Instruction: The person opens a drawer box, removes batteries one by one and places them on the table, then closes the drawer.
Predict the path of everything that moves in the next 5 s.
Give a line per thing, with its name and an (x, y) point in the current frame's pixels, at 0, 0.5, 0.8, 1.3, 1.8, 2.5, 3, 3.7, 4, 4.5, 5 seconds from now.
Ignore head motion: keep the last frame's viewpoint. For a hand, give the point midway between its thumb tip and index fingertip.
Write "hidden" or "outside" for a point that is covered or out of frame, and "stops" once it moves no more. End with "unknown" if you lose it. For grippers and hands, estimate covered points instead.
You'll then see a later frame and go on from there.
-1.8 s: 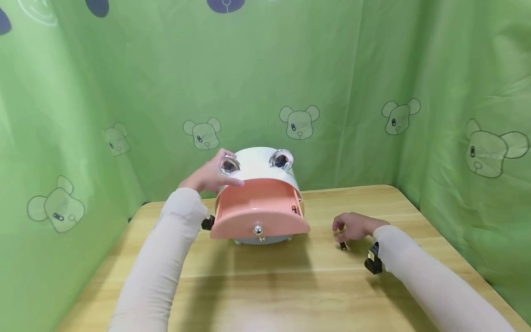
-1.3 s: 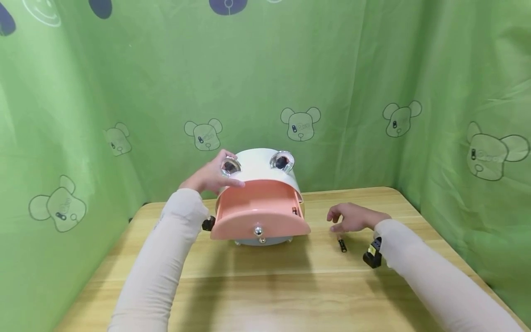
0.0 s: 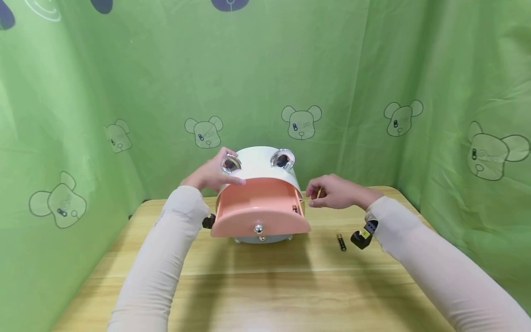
right hand: (321, 202) (312, 198) (306, 196) (298, 202) (293, 204) (297, 205) (295, 210) (292, 207) (293, 208) (292, 206) (282, 207)

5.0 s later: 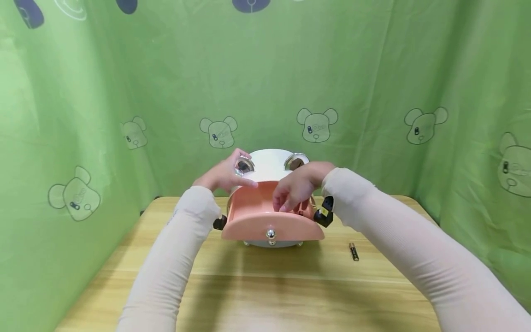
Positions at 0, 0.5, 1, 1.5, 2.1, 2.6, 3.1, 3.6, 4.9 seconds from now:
black and gold battery: hidden hidden hidden hidden (295, 208) (296, 208) (299, 206) (303, 204) (317, 198)
right hand: (294, 212) (303, 217) (302, 217) (302, 216) (303, 210) (302, 207) (307, 202) (309, 199) (323, 197)

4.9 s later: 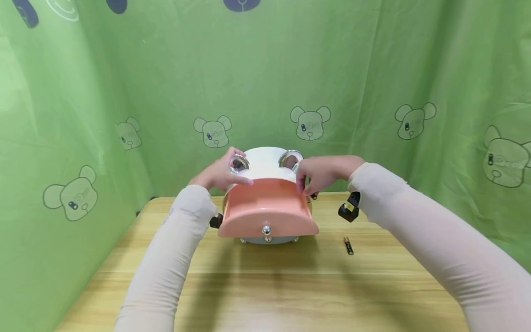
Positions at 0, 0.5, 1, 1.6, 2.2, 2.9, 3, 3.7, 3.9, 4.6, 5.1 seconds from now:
black and gold battery: (312, 194) (317, 187) (323, 193) (331, 199) (338, 205) (344, 213) (345, 215) (351, 223) (352, 225) (355, 234) (356, 240)
right hand: (317, 193) (327, 199) (333, 205) (341, 209) (346, 215) (353, 220) (354, 221) (360, 228) (360, 231) (364, 238) (366, 244)

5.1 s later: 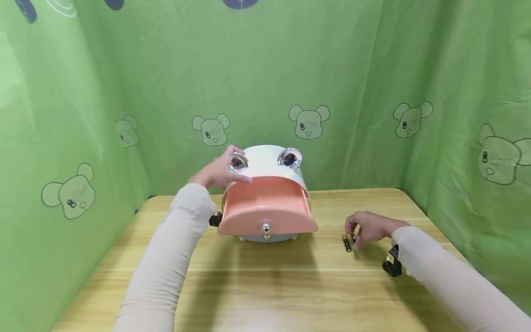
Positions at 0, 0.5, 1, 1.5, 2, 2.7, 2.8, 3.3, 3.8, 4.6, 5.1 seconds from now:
right hand: (363, 241) (365, 246) (366, 247) (367, 247) (366, 248) (365, 247) (366, 247) (362, 239) (356, 231) (328, 240) (312, 257)

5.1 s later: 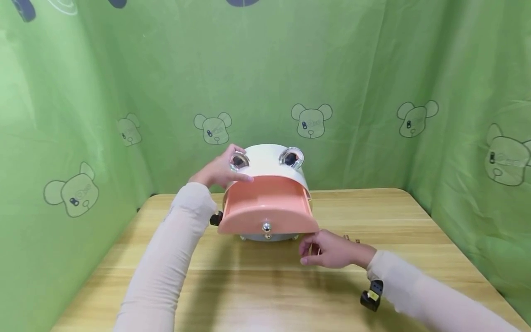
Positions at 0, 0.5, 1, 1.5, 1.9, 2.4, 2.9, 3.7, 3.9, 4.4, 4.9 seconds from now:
pink drawer with silver knob: (267, 214) (267, 214) (267, 214) (267, 214) (268, 212) (268, 209) (268, 206) (268, 200) (268, 198) (267, 195) (267, 193)
right hand: (313, 258) (297, 264) (281, 252) (279, 241) (278, 237) (278, 231) (278, 224) (277, 216) (277, 214) (276, 208) (276, 205)

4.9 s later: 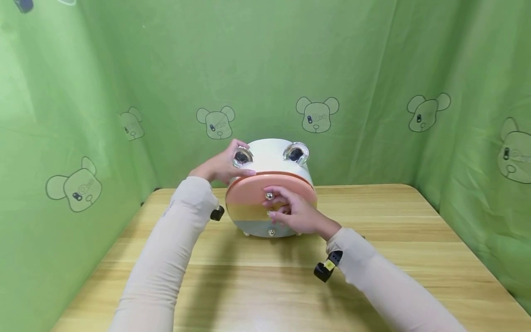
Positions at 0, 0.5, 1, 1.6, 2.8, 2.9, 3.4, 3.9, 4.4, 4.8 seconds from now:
right hand: (279, 202) (280, 200) (279, 199) (280, 197) (284, 220) (284, 220) (279, 215) stops

